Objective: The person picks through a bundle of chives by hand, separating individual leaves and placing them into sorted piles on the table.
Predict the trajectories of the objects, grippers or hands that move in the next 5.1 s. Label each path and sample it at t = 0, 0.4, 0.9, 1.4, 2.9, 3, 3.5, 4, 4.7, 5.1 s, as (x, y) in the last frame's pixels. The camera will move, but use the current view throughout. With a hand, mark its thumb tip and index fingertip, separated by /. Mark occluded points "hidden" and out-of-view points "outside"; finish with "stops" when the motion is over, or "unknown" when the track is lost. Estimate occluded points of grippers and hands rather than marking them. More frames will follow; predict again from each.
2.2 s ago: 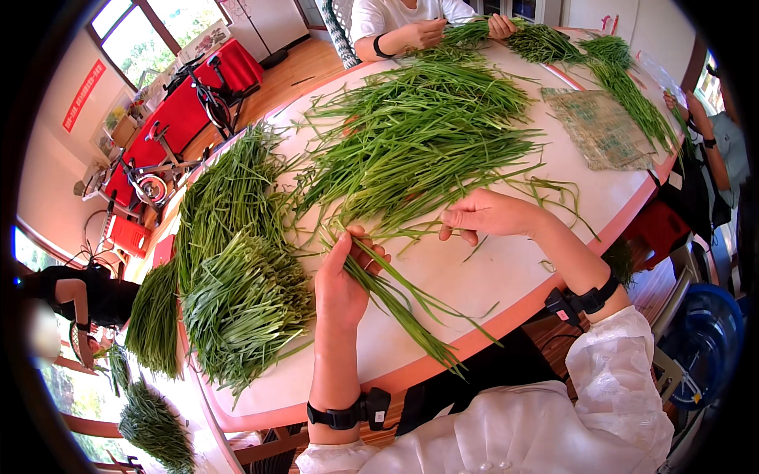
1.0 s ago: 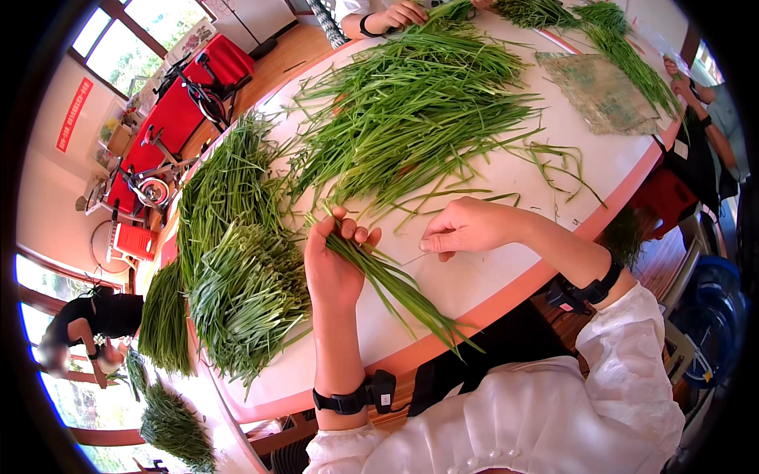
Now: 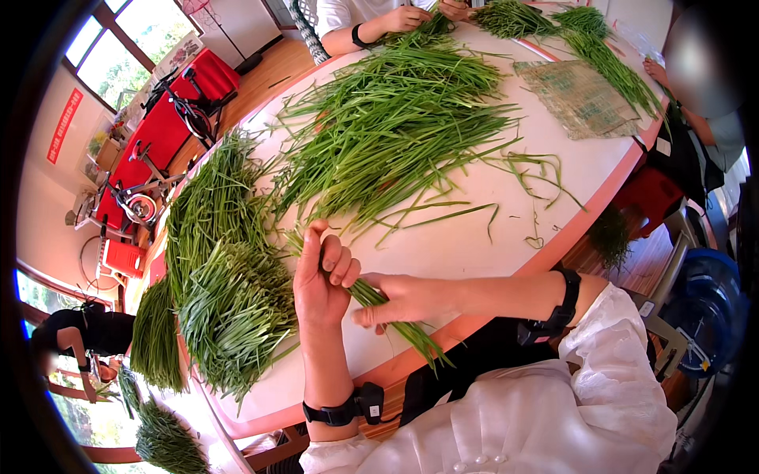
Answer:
thick bunch of chives: (371, 297) (367, 305) (368, 301) (369, 298) (358, 314) (354, 315) (347, 321) (352, 320) (345, 303) (359, 294)
left hand: (307, 233)/(324, 223) (312, 236)/(328, 222) (324, 232)/(339, 224) (334, 231)/(346, 224) (330, 246)/(342, 239) (326, 249)/(339, 244) (316, 254)/(328, 250) (314, 253)/(326, 245) (290, 248)/(301, 234) (314, 242)/(326, 228)
right hand: (354, 310)/(355, 310) (470, 252)/(467, 247) (439, 213)/(444, 212) (420, 211)/(414, 199) (389, 197)/(391, 195) (389, 197)/(393, 194) (362, 229)/(356, 220) (357, 232)/(345, 225) (373, 238)/(382, 241) (467, 216)/(472, 227)

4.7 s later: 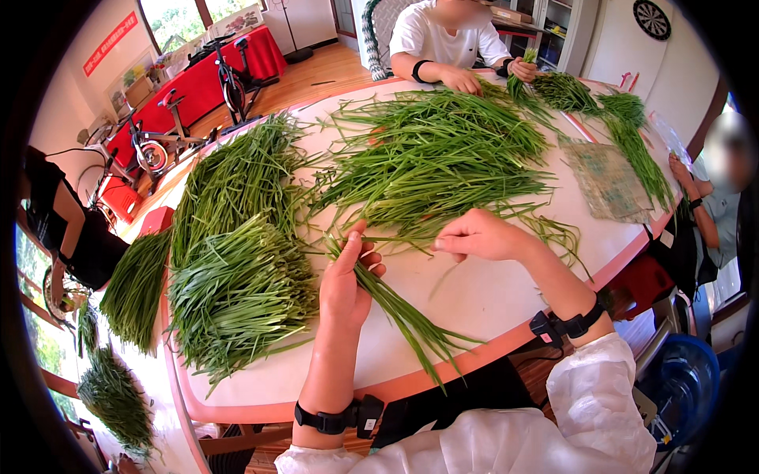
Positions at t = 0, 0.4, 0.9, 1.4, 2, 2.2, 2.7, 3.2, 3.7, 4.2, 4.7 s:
thick bunch of chives: (393, 303) (406, 298) (414, 298) (404, 295) (408, 300) (408, 305) (416, 310) (408, 298) (410, 295) (405, 292) (411, 295)
left hand: (354, 235)/(364, 225) (378, 237)/(389, 227) (384, 232)/(394, 226) (358, 230)/(372, 224) (370, 229)/(383, 224) (371, 232)/(383, 227) (382, 235)/(393, 228) (361, 233)/(376, 232) (366, 233)/(379, 229) stops
right hand: (439, 248)/(441, 253) (518, 250)/(516, 261) (462, 255)/(458, 247) (486, 281)/(479, 287) (426, 245)/(425, 238) (420, 240)/(420, 233) (403, 241)/(399, 234) (495, 237)/(492, 250) (493, 236)/(493, 235) (458, 285)/(462, 279) (488, 289)/(486, 286)

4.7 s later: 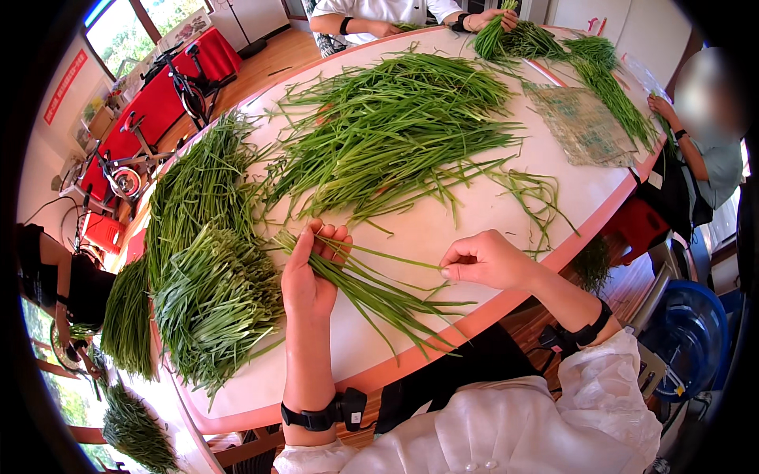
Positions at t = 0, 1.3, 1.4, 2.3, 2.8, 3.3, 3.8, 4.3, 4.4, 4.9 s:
thick bunch of chives: (362, 290) (352, 306) (352, 307) (355, 304) (364, 303) (365, 305) (367, 310) (361, 300) (360, 302) (358, 306)
left hand: (304, 229)/(318, 224) (303, 236)/(315, 228) (301, 237)/(313, 228) (301, 233)/(314, 219) (320, 232)/(334, 220) (332, 233)/(346, 222) (340, 237)/(356, 234) (319, 230)/(333, 220) (313, 229)/(328, 219) (305, 233)/(320, 222)
right hand: (448, 272)/(447, 268) (369, 217)/(366, 206) (362, 207)/(362, 201) (421, 234)/(417, 251) (439, 229)/(436, 228) (399, 242)/(395, 253) (463, 198)/(465, 210) (474, 202)/(474, 195) (430, 211)/(430, 202) (451, 220)/(457, 218)

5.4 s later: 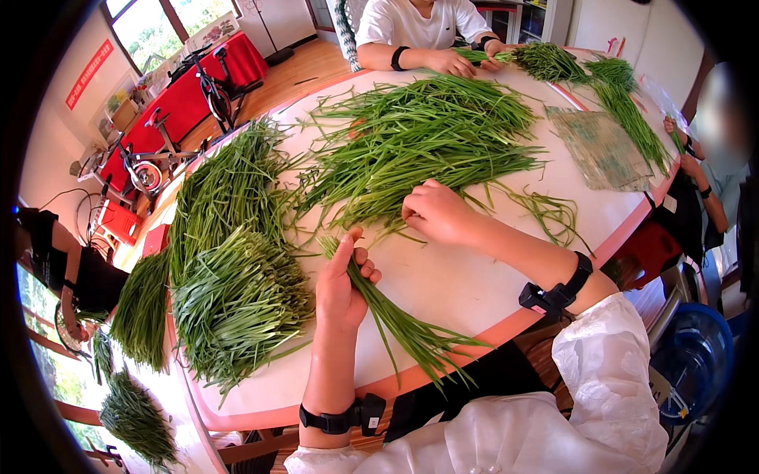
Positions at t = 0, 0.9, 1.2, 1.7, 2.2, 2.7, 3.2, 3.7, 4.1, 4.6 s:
thick bunch of chives: (387, 312) (392, 309) (400, 306) (398, 301) (401, 303) (402, 296) (401, 307) (397, 314) (396, 307) (412, 305)
left hand: (346, 238)/(359, 232) (345, 237)/(363, 236) (352, 234)/(366, 233) (346, 230)/(361, 231) (345, 234)/(361, 230) (357, 228)/(369, 217) (361, 232)/(377, 226) (366, 240)/(374, 227) (342, 237)/(357, 228) (339, 233)/(352, 219)
right hand: (412, 218)/(410, 214) (507, 252)/(500, 257) (515, 236)/(509, 229) (478, 270)/(478, 272) (509, 224)/(502, 235) (555, 219)/(553, 198) (466, 180)/(463, 174) (421, 237)/(415, 235) (451, 258)/(441, 276) (565, 266)/(550, 273)

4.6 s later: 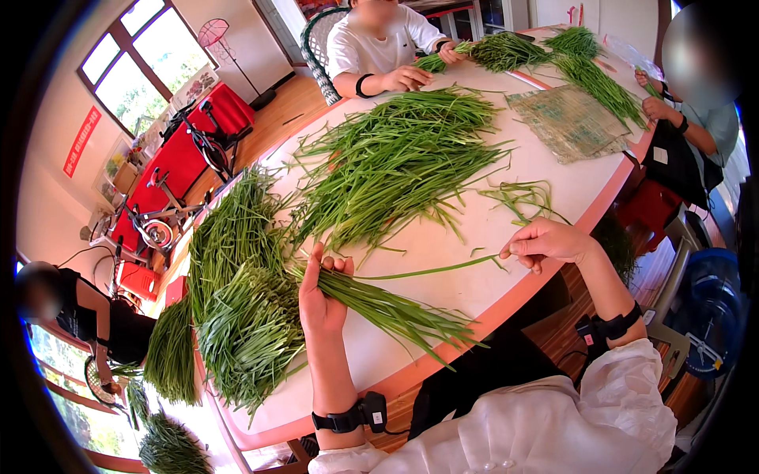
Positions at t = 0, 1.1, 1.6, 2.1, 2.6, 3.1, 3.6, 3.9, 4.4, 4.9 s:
thick bunch of chives: (379, 306) (448, 473) (151, 427) (205, 348) hidden hidden hidden hidden hidden hidden
thin bunch of chives: hidden hidden hidden hidden hidden hidden hidden hidden (434, 247) (411, 274)
left hand: (310, 257)/(320, 245) (456, 405)/(457, 417) (164, 374)/(170, 372) (240, 301)/(238, 291) (250, 304)/(215, 273) (445, 290)/(453, 283) (432, 275)/(445, 273) (413, 274)/(428, 270) (372, 262)/(384, 253) (346, 258)/(358, 252)
right hand: (513, 248)/(504, 258) (404, 436)/(396, 423) (471, 339)/(466, 341) (459, 321)/(457, 321) (465, 314)/(461, 316) (470, 271)/(464, 261) (513, 195)/(511, 191) (422, 196)/(419, 189) (391, 236)/(393, 238) (459, 274)/(456, 279)

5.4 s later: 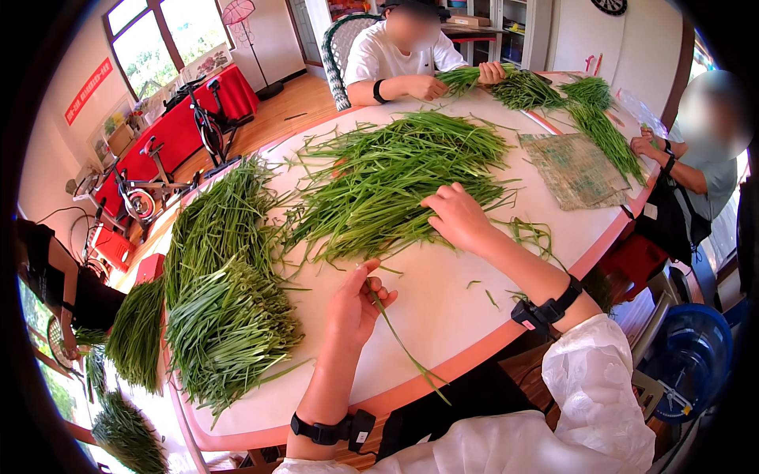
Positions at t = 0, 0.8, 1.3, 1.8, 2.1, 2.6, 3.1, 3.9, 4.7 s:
thin bunch of chives: (396, 337) (398, 334) (380, 336) (387, 335) (392, 334) (396, 323) (390, 343) (390, 334) (399, 342)
single chive stalk: hidden (416, 287) (446, 290) (468, 290) (468, 290) (468, 290) (468, 290) (468, 290) (450, 287)
left hand: (362, 268)/(375, 265) (369, 266)/(381, 259) (351, 262)/(366, 262) (354, 258)/(371, 253) (356, 255)/(372, 252) (388, 262)/(400, 261) (412, 283)/(422, 290) (382, 260)/(397, 263) (391, 266)/(400, 264)
right hand: (432, 220)/(431, 214) (400, 275)/(397, 272) (461, 271)/(456, 273) (462, 262)/(462, 262) (426, 274)/(423, 267) (438, 256)/(437, 261) (483, 223)/(480, 236) (524, 216)/(527, 205) (423, 280)/(423, 274)

